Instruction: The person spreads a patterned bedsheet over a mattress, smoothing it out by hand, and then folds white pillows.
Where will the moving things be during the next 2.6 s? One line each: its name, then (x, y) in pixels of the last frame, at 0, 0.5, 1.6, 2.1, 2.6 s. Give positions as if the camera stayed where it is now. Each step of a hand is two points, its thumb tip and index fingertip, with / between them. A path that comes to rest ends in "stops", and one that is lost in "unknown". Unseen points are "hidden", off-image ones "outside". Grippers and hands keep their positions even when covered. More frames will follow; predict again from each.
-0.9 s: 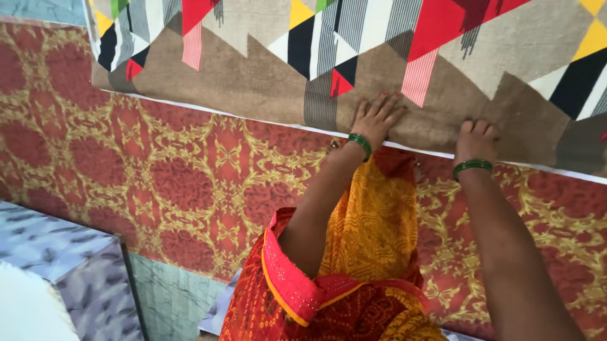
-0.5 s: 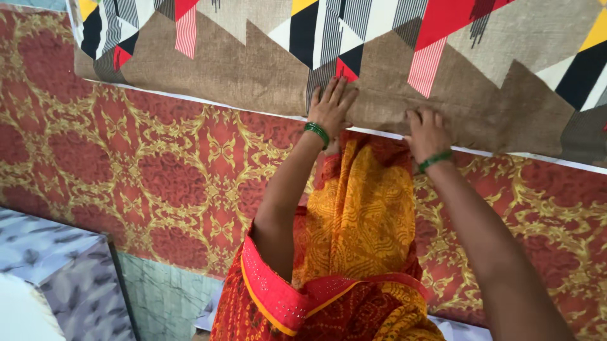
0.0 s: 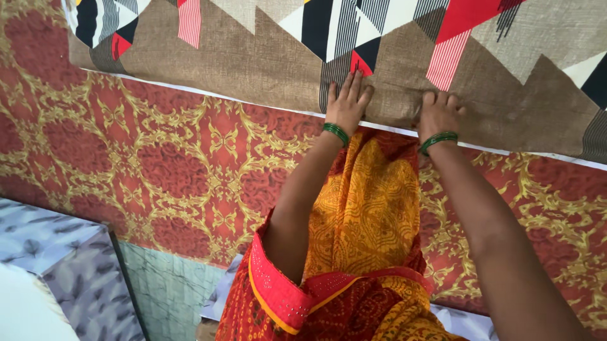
left hand: (359, 103)/(370, 85) (340, 117)/(359, 81) (330, 110)/(335, 69) (330, 110)/(336, 69) (329, 109)/(333, 73)

